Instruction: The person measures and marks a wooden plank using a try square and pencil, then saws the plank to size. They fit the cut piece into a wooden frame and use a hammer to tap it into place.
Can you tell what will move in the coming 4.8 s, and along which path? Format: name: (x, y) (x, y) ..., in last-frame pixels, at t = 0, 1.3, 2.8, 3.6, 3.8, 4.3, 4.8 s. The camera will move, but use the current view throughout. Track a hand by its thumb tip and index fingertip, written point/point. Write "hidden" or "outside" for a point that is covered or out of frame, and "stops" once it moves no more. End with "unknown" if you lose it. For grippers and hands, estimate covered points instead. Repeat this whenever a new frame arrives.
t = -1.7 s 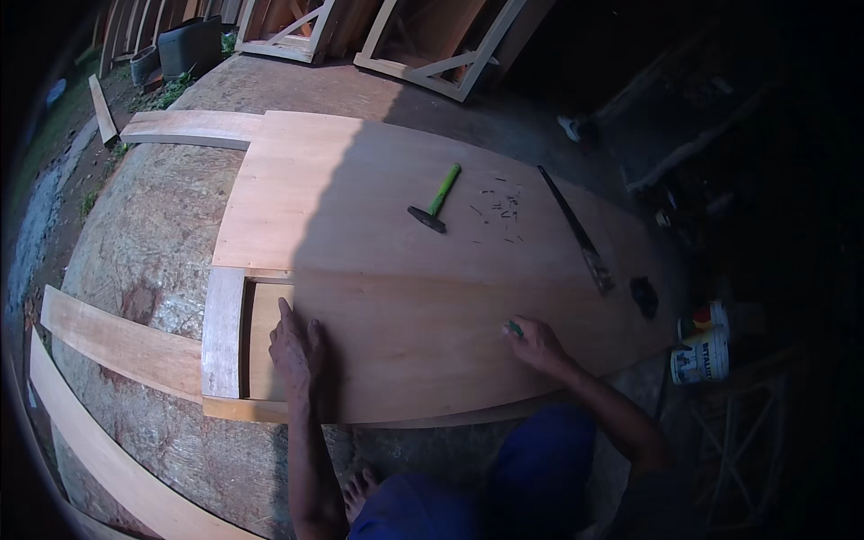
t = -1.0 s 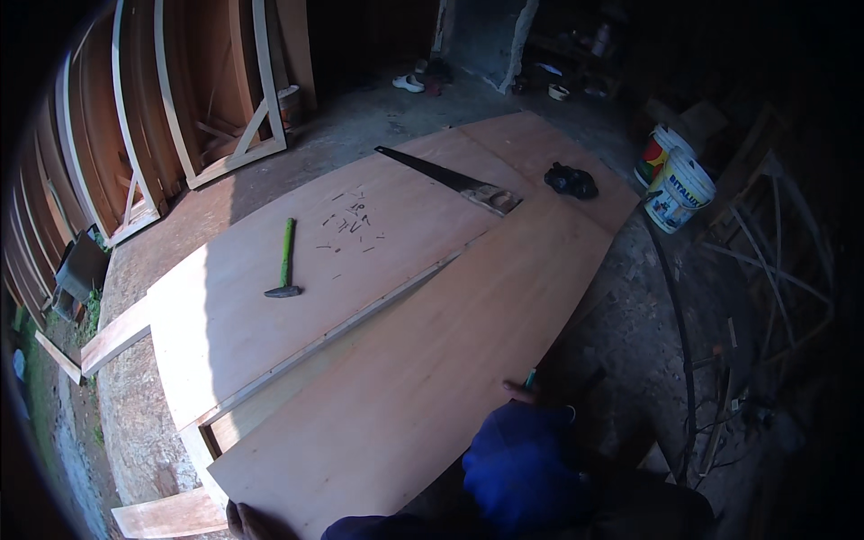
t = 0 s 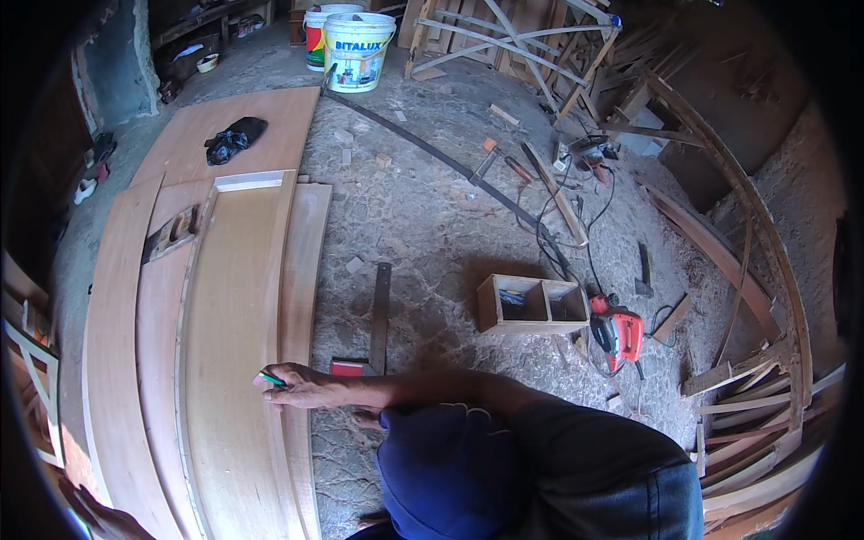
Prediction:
green pencil: (273, 379) hidden (242, 149) (232, 473) (259, 504) stops
narrow wooden plank: (555, 192) (567, 190) (221, 368) outside outside outside outside
right hand: (266, 397)/(261, 386) (577, 250)/(589, 247) (190, 160)/(189, 189) (237, 477)/(228, 474) (266, 510)/(256, 506) stops

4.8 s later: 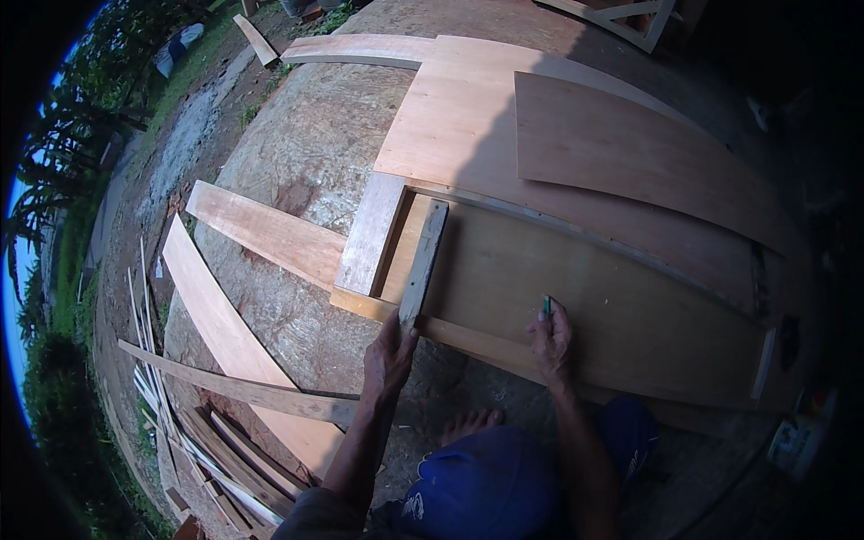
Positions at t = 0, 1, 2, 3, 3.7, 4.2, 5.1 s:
green pencil: (547, 308) (542, 308) (555, 295) (605, 286) hidden hidden (653, 465)
narrow wooden plank: (410, 304) (408, 293) (437, 381) (440, 344) (550, 361) (551, 347) (575, 374)
try square with red handle: hidden hidden hidden hidden (624, 472) (608, 467) (668, 432)
left hand: (414, 330)/(400, 306) (410, 314)/(397, 303) (412, 406)/(418, 393) (414, 380)/(411, 360) (530, 369)/(546, 348) (538, 359)/(552, 341) (589, 392)/(619, 335)
right hand: (540, 312)/(539, 300) (536, 313)/(534, 299) (537, 297)/(530, 308) (603, 289)/(593, 280) (612, 485)/(627, 469) (609, 486)/(625, 468) (646, 456)/(643, 452)

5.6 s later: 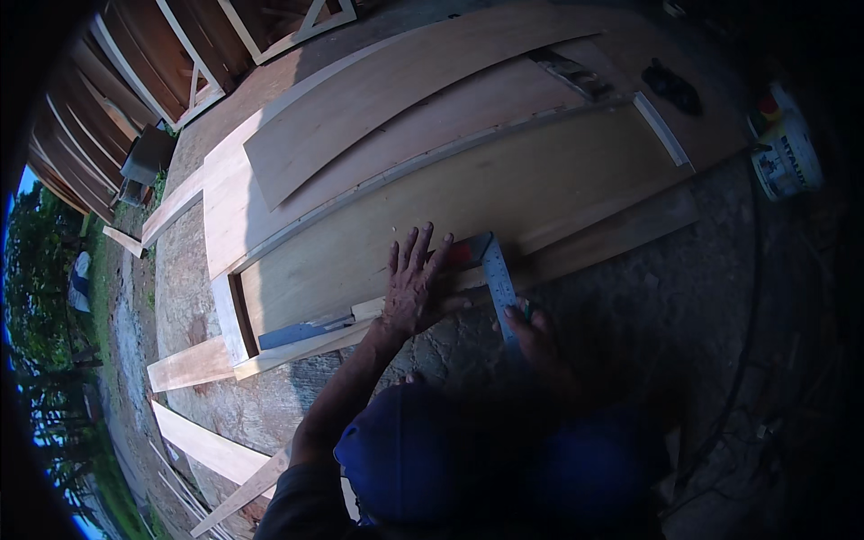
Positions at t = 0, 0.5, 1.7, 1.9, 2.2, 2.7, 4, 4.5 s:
green pencil: (525, 308) (521, 319) (529, 288) (526, 287) (530, 314) (576, 315) (526, 325) (529, 320)
narrow wooden plank: (375, 309) (392, 302) (391, 300) (388, 302) (391, 303) (398, 298) (386, 308) (384, 305)
try square with red handle: (501, 286) (499, 300) (500, 306) (500, 304) (503, 302) (557, 277) (494, 293) (497, 290)
left hand: (468, 307)/(446, 234) (477, 300)/(471, 236) (479, 294)/(470, 239) (477, 294)/(469, 240) (480, 294)/(469, 240) (473, 288)/(458, 255) (473, 286)/(456, 237) (474, 281)/(457, 234)
right hand: (508, 310)/(501, 316) (505, 314)/(494, 323) (522, 283)/(521, 271) (519, 284)/(516, 272) (525, 315)/(527, 310) (559, 304)/(556, 299) (509, 321)/(506, 321) (512, 318)/(508, 317)

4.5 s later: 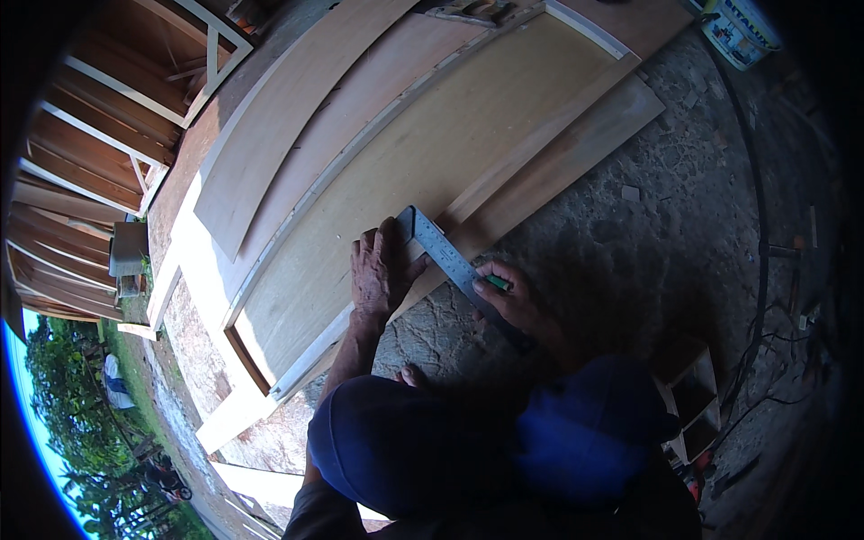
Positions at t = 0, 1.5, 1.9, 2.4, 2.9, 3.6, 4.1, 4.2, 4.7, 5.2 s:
green pencil: (497, 281) (472, 244) (465, 242) (493, 250) hidden hidden hidden hidden hidden hidden
narrow wooden plank: (348, 316) (348, 319) (346, 318) (347, 319) (379, 286) (381, 284) (394, 300) (400, 294) (402, 267) (256, 392)
try square with red handle: (452, 262) (456, 265) (453, 262) (460, 246) (675, 252) hidden hidden hidden hidden hidden
hand saw: (462, 12) (462, 12) (462, 12) (462, 12) (462, 12) (462, 12) (469, 12) (468, 7) outside (266, 134)
left hand: (428, 260)/(393, 222) (426, 261)/(398, 221) (427, 260)/(397, 223) (429, 257)/(382, 211) (462, 236)/(458, 207) (475, 234)/(471, 207) (504, 231)/(495, 204) (507, 230)/(499, 203) (504, 207)/(500, 186) (252, 308)/(244, 308)
right hand: (476, 285)/(474, 284) (460, 243)/(458, 229) (456, 242)/(449, 232) (480, 290)/(488, 249) (638, 276)/(661, 271) (548, 124)/(539, 97) (513, 26)/(492, 9) (504, 31)/(485, 14) (573, 23)/(544, 6) (484, 112)/(430, 48)

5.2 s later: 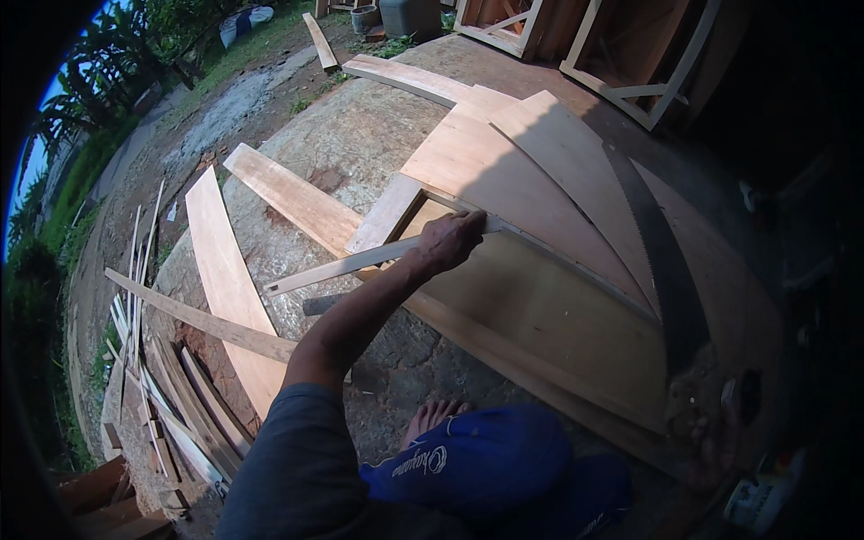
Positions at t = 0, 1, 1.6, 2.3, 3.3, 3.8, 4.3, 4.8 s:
narrow wooden plank: (378, 255) (317, 257) (313, 259) stops
hand saw: (671, 277) (437, 245) (441, 251) (457, 277) (460, 293) (455, 294) (452, 291) (449, 287)
left hand: (481, 241)/(478, 231) (388, 203)/(385, 205) (387, 200)/(382, 206) (382, 202)/(377, 208) stops
right hand: (710, 443)/(726, 399) (477, 315)/(487, 283) (480, 318)/(488, 286) (501, 357)/(508, 324) (499, 370)/(509, 338) (494, 369)/(502, 340) (487, 365)/(496, 335) (482, 356)/(489, 326)

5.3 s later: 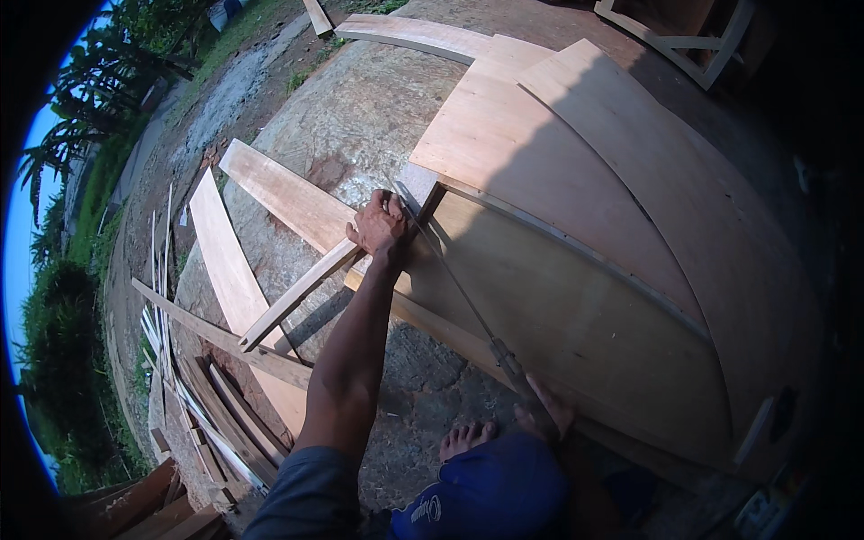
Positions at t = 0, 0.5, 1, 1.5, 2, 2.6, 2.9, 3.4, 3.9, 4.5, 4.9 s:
hand saw: (475, 313) (469, 308) (465, 304) (462, 298) (465, 298) (456, 283) (445, 266) (454, 272) (449, 263) (430, 224) (560, 187)
right hand: (508, 398)/(520, 365) (503, 390)/(512, 358) (500, 384)/(510, 349) (495, 380)/(507, 344) (497, 378)/(510, 342) (490, 369)/(498, 332) (477, 346)/(489, 306) (479, 347)/(491, 307) (483, 345)/(491, 309) (459, 303)/(469, 262) (577, 272)/(560, 251)

